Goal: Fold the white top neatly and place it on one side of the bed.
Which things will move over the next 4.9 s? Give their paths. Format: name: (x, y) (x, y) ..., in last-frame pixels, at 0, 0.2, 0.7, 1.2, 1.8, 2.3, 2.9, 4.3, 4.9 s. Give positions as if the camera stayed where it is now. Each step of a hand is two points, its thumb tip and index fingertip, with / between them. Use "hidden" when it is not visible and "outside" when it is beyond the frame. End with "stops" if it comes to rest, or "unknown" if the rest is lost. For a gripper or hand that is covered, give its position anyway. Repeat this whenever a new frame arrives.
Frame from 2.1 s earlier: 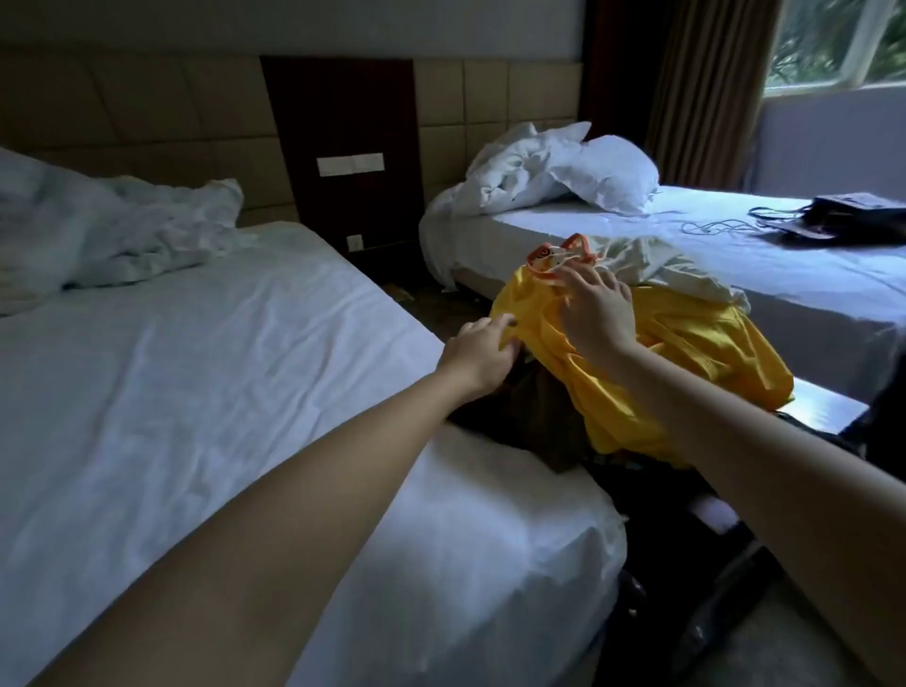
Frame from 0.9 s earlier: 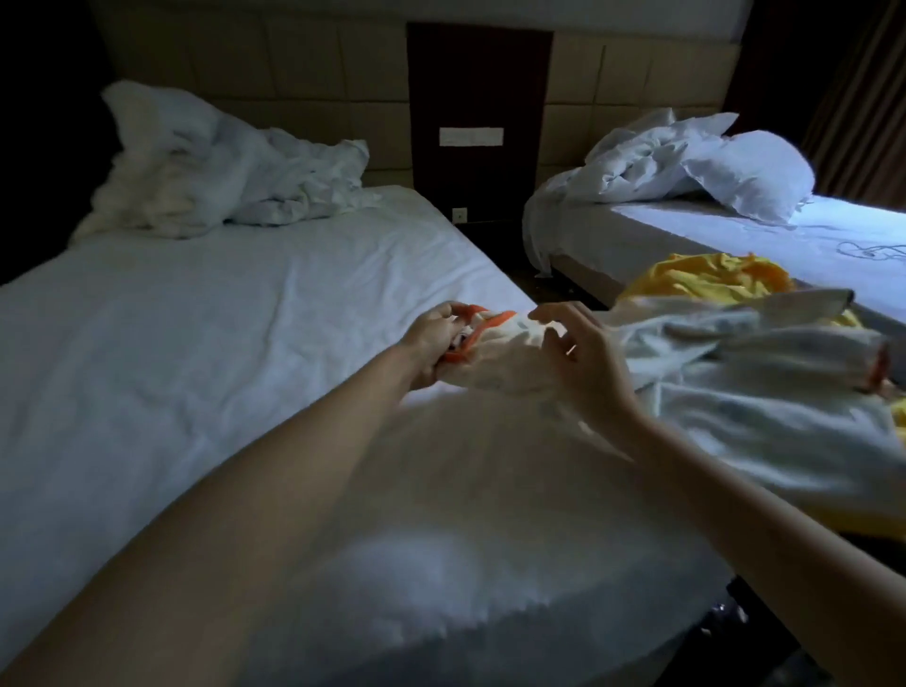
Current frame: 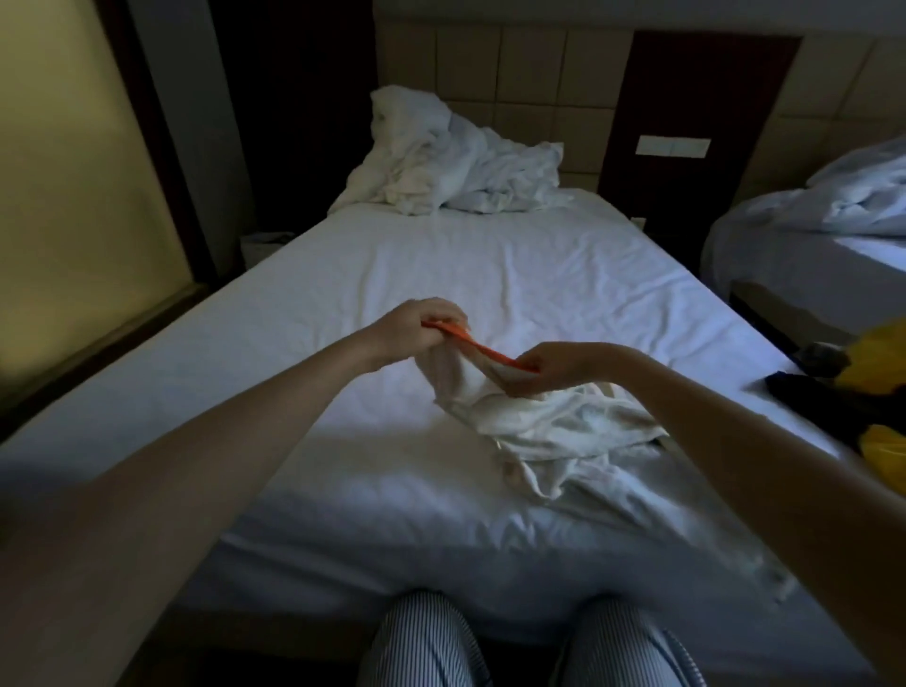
white long-sleeved top with orange trim: (573, 432) (583, 432) (619, 380) (610, 401) (610, 358) (577, 405) (592, 456) (531, 334) (528, 318)
left hand: (438, 335)/(467, 335) (474, 331)/(466, 346) (493, 257)/(480, 210) (486, 260)/(482, 232) (483, 206)/(488, 205) (445, 177)/(413, 198) (451, 300)/(471, 297) (461, 242)/(447, 245) (477, 376)/(461, 361)
right hand: (498, 383)/(511, 392) (557, 369)/(565, 347) (662, 264)/(665, 227) (669, 288)/(672, 272) (755, 232)/(772, 258) (742, 290)/(748, 261) (710, 378)/(713, 355) (609, 268)/(620, 252) (588, 379)/(583, 366)

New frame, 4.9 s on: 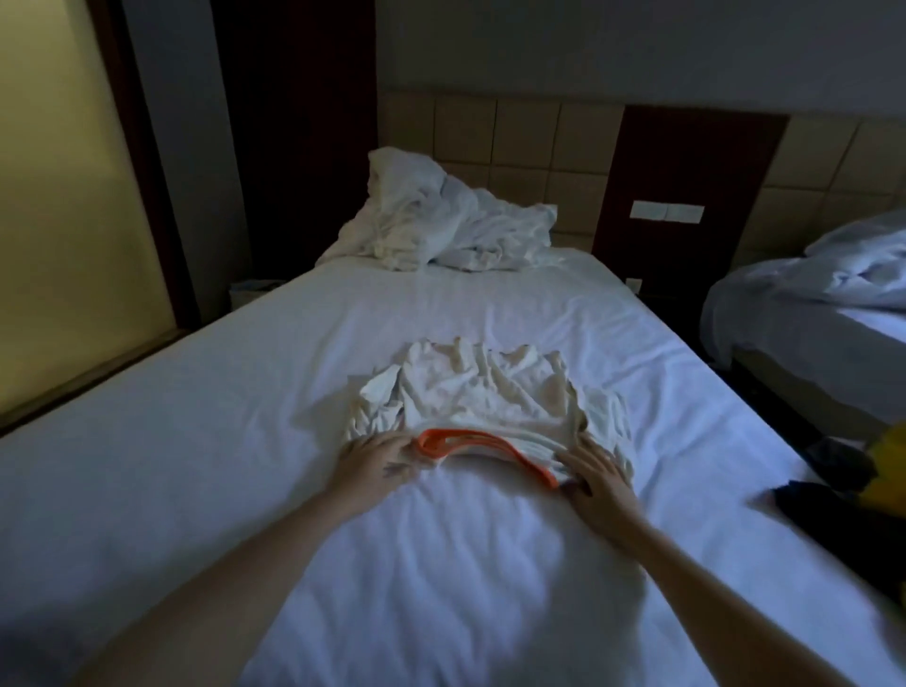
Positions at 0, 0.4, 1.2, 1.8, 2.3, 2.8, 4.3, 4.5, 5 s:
white long-sleeved top with orange trim: (488, 404) (487, 416) (494, 492) (489, 485) (459, 481) (460, 487) (476, 485) (476, 485) (465, 483)
left hand: (420, 477)/(411, 450) (417, 479)/(414, 452) (390, 593)/(388, 578) (357, 467)/(354, 476) (279, 420)/(294, 422) (192, 400)/(198, 396) (378, 470)/(391, 449) (379, 486)/(391, 448) (441, 599)/(460, 526)
right hand: (556, 485)/(554, 463) (597, 506)/(577, 483) (571, 644)/(562, 578) (339, 588)/(354, 504) (342, 586)/(326, 536) (301, 571)/(315, 543) (255, 649)/(296, 556) (304, 593)/(308, 565) (446, 557)/(452, 536)

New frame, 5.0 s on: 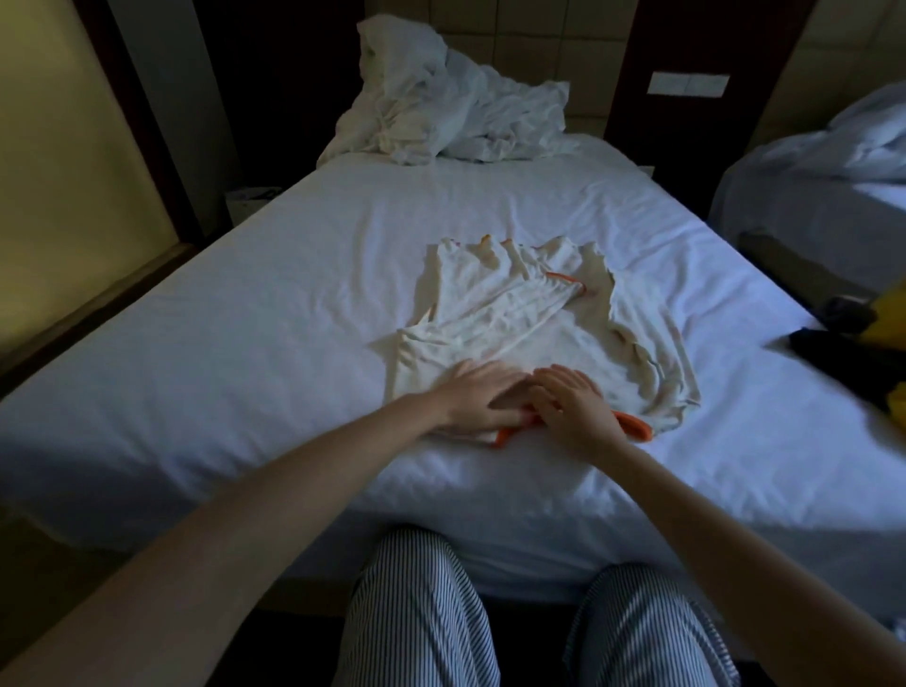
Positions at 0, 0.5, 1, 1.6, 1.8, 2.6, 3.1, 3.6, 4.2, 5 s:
white long-sleeved top with orange trim: (535, 333) (537, 339) (549, 328) (537, 338) (525, 317) (548, 350) (536, 353) (536, 355) (534, 346) (537, 343)
left hand: (526, 417)/(526, 372) (518, 414)/(521, 387) (635, 337)/(626, 355) (682, 303)/(673, 311) (644, 263)/(660, 263) (537, 245)/(545, 246) (494, 292)/(487, 299) (497, 257)/(497, 256) (477, 278)/(480, 272) (488, 445)/(476, 386)
right hand: (527, 387)/(523, 378) (628, 426)/(609, 406) (665, 409)/(640, 383) (665, 405)/(641, 396) (674, 403)/(693, 364) (664, 405)/(687, 399) (646, 358)/(628, 321) (634, 343)/(642, 341) (642, 380)/(600, 359) (650, 429)/(629, 400)

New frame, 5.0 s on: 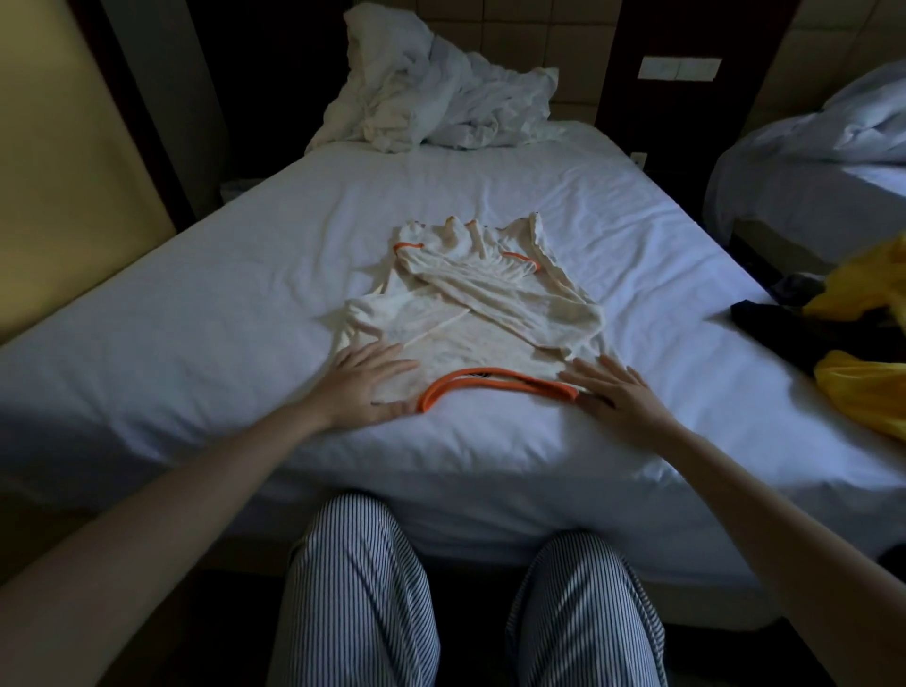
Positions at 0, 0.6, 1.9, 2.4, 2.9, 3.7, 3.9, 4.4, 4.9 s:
white long-sleeved top with orange trim: (467, 312) (470, 327) (469, 355) (463, 345) (464, 317) (452, 318) (453, 314) (454, 312) (455, 329)
left hand: (410, 404)/(414, 355) (377, 311)/(377, 327) (380, 259)/(367, 271) (396, 263)/(379, 276) (398, 246)/(382, 248) (405, 310)/(411, 302) (365, 305)/(352, 297) (327, 307)/(335, 309) (327, 338)/(319, 351)
right hand: (576, 394)/(559, 367) (590, 323)/(599, 357) (551, 262)/(555, 266) (529, 269)/(536, 275) (541, 230)/(545, 237) (481, 321)/(480, 301) (519, 304)/(521, 291) (579, 320)/(577, 333) (579, 345)/(598, 373)

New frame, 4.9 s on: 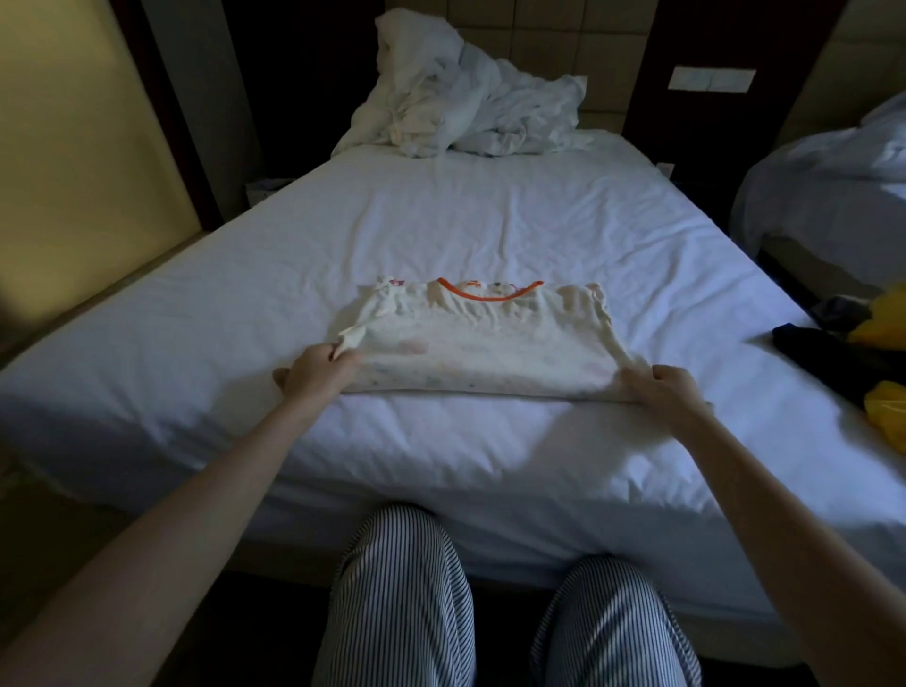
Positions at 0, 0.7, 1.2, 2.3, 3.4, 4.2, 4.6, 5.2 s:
white long-sleeved top with orange trim: (488, 343) (489, 344) (490, 355) (482, 349) (481, 239) (474, 349) (472, 362) (471, 357)
left hand: (359, 347)/(349, 359) (430, 330)/(421, 317) (494, 310)/(490, 289) (478, 314)/(470, 331) (405, 142)/(406, 148) (432, 310)/(423, 298) (479, 337)/(481, 313) (402, 355)/(353, 359)
right hand: (616, 364)/(635, 395) (544, 343)/(553, 328) (506, 330)/(514, 307) (506, 372)/(516, 333) (564, 185)/(558, 200) (517, 316)/(538, 286) (480, 343)/(487, 318) (450, 320)/(463, 301)

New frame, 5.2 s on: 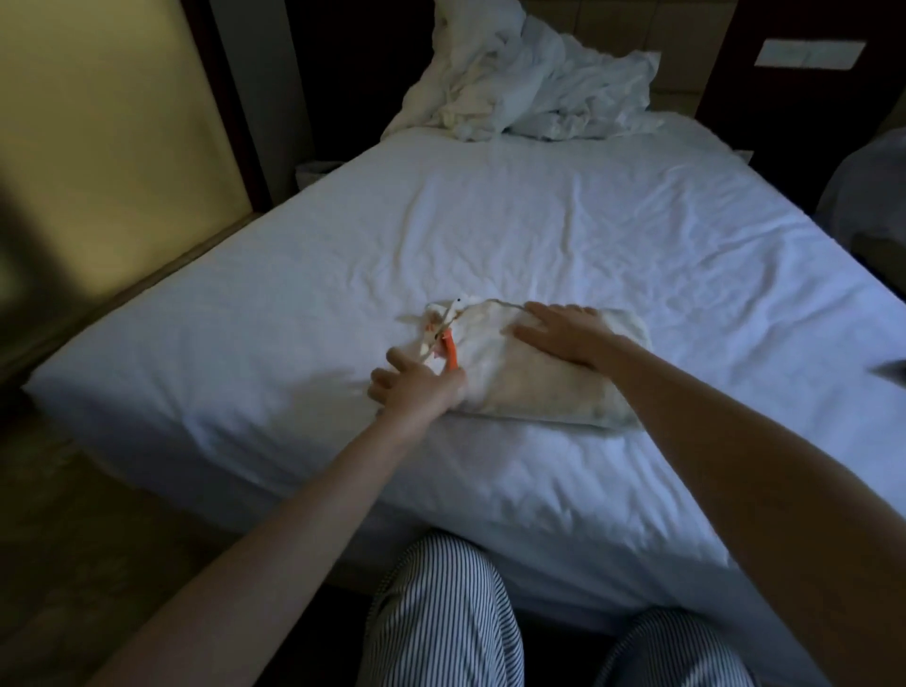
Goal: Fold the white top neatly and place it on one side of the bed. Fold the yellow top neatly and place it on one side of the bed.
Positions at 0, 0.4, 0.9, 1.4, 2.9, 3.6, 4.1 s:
white long-sleeved top with orange trim: (531, 368) (520, 383) (506, 389) (349, 330) (227, 306) (227, 306) hidden
left hand: (456, 365)/(402, 364) (489, 328)/(455, 317) (470, 359)/(454, 356) (314, 295)/(317, 255) (310, 308)/(321, 311) (706, 355)/(706, 364) outside
right hand: (510, 326)/(523, 304) (531, 319)/(558, 326) (532, 358)/(540, 345) (369, 317)/(386, 271) (350, 326)/(354, 304) (776, 376)/(759, 369) outside

